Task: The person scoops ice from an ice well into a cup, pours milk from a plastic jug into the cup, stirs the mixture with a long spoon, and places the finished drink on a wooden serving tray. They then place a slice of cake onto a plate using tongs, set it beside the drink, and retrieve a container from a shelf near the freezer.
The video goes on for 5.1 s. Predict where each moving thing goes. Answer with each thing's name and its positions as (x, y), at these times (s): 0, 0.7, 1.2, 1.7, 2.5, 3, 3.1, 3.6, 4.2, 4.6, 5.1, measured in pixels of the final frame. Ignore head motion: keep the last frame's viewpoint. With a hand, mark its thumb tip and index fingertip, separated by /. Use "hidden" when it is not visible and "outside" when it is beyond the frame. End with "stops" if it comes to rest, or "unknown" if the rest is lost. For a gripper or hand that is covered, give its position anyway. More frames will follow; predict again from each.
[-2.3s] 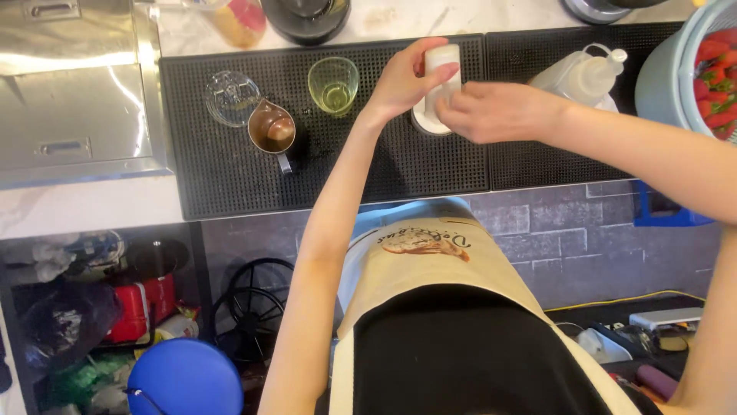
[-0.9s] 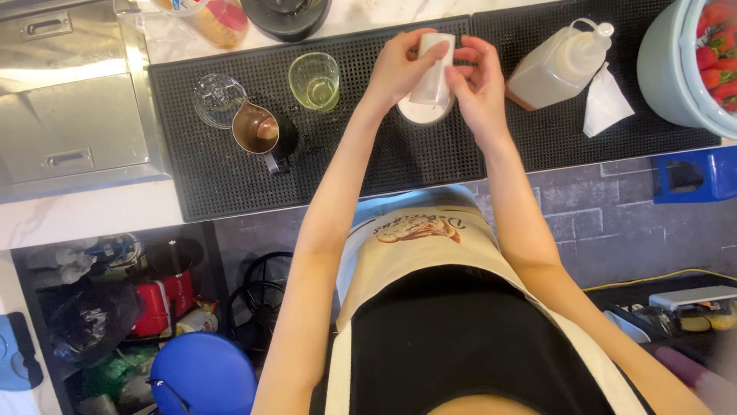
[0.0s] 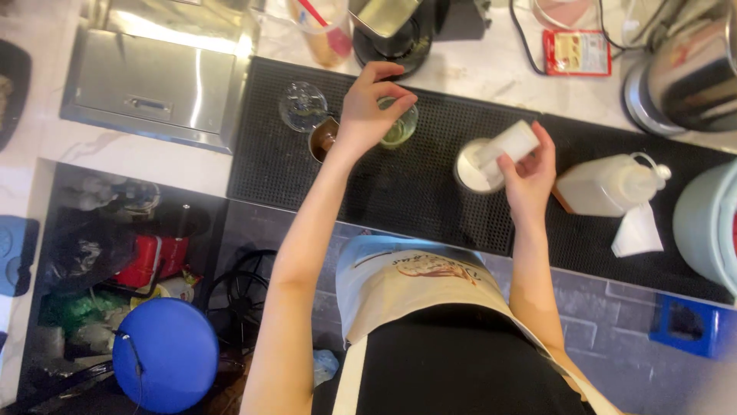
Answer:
clear plastic measuring cup: (507, 150) (514, 155) (509, 154) (524, 150) (528, 150) (524, 155) (519, 155) (518, 157) (524, 158) (531, 152) (522, 154)
pale pink spatula: hidden hidden hidden hidden (461, 169) (477, 165) (480, 164) (481, 162) (477, 154) (477, 167) (479, 172)
right hand: (501, 156)/(536, 123) (506, 164)/(545, 136) (504, 162)/(540, 136) (523, 154)/(551, 136) (552, 145)/(548, 131) (547, 147)/(540, 137) (543, 146)/(535, 138) (532, 150)/(535, 139) (539, 152)/(547, 137) (542, 154)/(557, 129) (528, 160)/(545, 129)

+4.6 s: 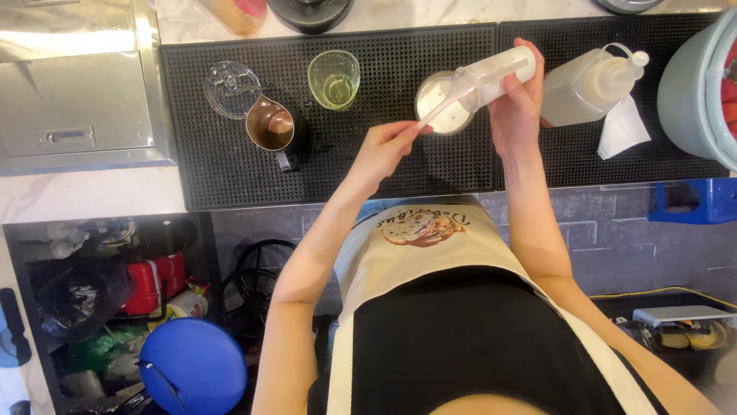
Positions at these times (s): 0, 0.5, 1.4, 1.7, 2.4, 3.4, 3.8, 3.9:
clear plastic measuring cup: (495, 76) (485, 81) (482, 82) (485, 85) (492, 73) (494, 77) (492, 76) (486, 76)
pale pink spatula: (440, 108) (444, 113) (440, 114) (446, 122) (444, 116) (441, 120) (444, 118) (449, 116)
left hand: (414, 130)/(429, 130) (425, 131)/(433, 122) (424, 131)/(433, 132) (432, 133)/(439, 125) (422, 137)/(438, 132) (420, 148)/(432, 123) (430, 135)/(434, 113) (437, 132)/(442, 112)
right hand: (506, 76)/(519, 41) (493, 86)/(505, 45) (487, 95)/(506, 41) (489, 93)/(508, 39) (505, 81)/(511, 38) (511, 80)/(517, 39) (499, 84)/(516, 39) (495, 85)/(517, 38)

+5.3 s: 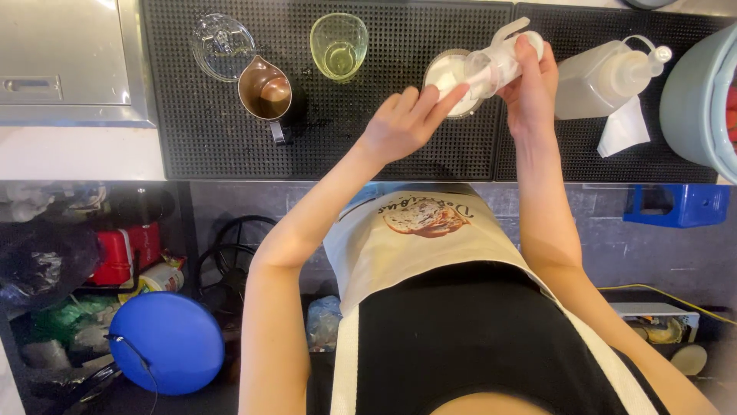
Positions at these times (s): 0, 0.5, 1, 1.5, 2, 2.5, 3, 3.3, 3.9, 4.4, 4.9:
clear plastic measuring cup: (504, 62) (495, 61) (497, 58) (492, 58) (509, 47) (545, 48) (531, 54) (521, 45) outside outside outside
pale pink spatula: (470, 84) (450, 72) (434, 88) (436, 96) (433, 102) (441, 97) (469, 82) (537, 35) outside outside outside
left hand: (428, 102)/(464, 79) (411, 91)/(435, 66) (411, 107)/(419, 86) (404, 110)/(434, 87) (391, 131)/(408, 107) (399, 130)/(412, 106) (411, 120)/(428, 95) (493, 62)/(503, 44) (401, 103)/(389, 61) (391, 138)/(375, 110) (334, 151)/(320, 135)
right hand: (526, 40)/(515, 39) (508, 49)/(517, 32) (511, 52)/(521, 14) (505, 50)/(513, 14) (524, 41)/(529, 19) (581, 41)/(564, 19) (561, 49)/(528, 43) (554, 41)/(515, 37) outside outside (432, 125)/(471, 73)

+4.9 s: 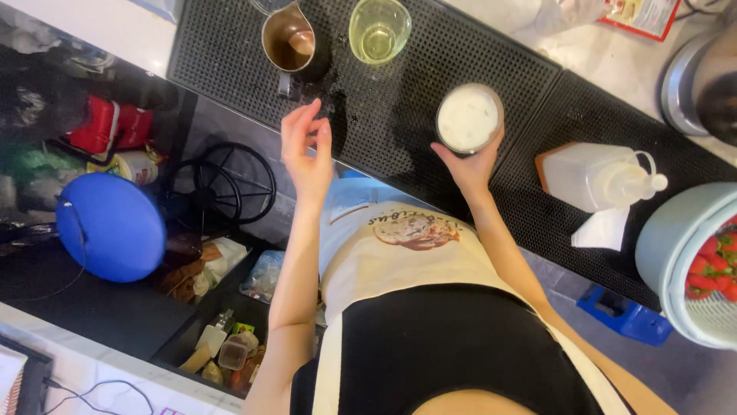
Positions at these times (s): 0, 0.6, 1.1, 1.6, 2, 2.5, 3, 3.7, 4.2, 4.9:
glass of milky drink: (469, 120) (420, 131) (71, 29) outside outside outside outside outside outside outside
left hand: (326, 125)/(318, 103) (280, 132)/(278, 126) outside outside outside outside outside outside outside outside
right hand: (436, 142)/(494, 111) (415, 153)/(470, 108) (225, 121)/(271, 55) (132, 25)/outside outside outside outside outside outside (174, 8)/outside

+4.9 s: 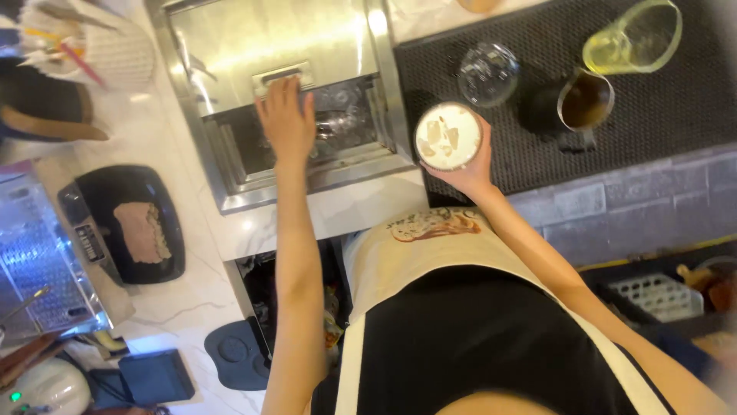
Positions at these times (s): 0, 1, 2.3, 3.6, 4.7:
glass of milky drink: (448, 136) outside outside outside (559, 140)
steel sliding ice well lid: (280, 55) (404, 101) stops
orange wooden tray: hidden hidden (691, 286) (662, 110) (680, 118)
left hand: (312, 97)/(296, 76) (641, 215)/(651, 197) outside (556, 206)/(537, 204) (531, 159)/(479, 134)
right hand: (424, 162)/(469, 115) (633, 240)/(699, 222) (686, 279)/(681, 276) (734, 55)/(717, 52) (593, 89)/(588, 91)

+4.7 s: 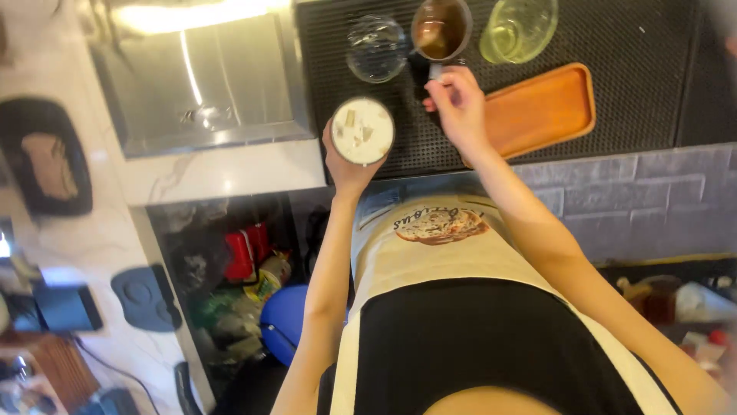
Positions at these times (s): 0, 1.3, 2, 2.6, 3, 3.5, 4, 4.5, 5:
glass of milky drink: (362, 130) (591, 164) stops
light brown wood-grain tray: hidden hidden hidden hidden (637, 292) (634, 294) (609, 221) outside outside
stack of dark brown trays: (694, 319) (694, 319) (694, 319) (694, 319) (669, 308) (631, 314) (648, 308) outside hidden
left hand: (388, 148)/(335, 118) (467, 210)/(464, 176) (625, 292)/(636, 287) (620, 262)/(626, 262) (629, 289)/(635, 288) (635, 283)/(635, 276) (610, 202)/(611, 196) (722, 243)/(722, 227) (653, 236)/(659, 219)
right hand: (435, 88)/(434, 89) (584, 219)/(598, 214) (582, 318)/(587, 319) (602, 297)/(595, 296) (607, 302)/(588, 305) (589, 316)/(587, 310) (630, 316)/(615, 312) outside outside

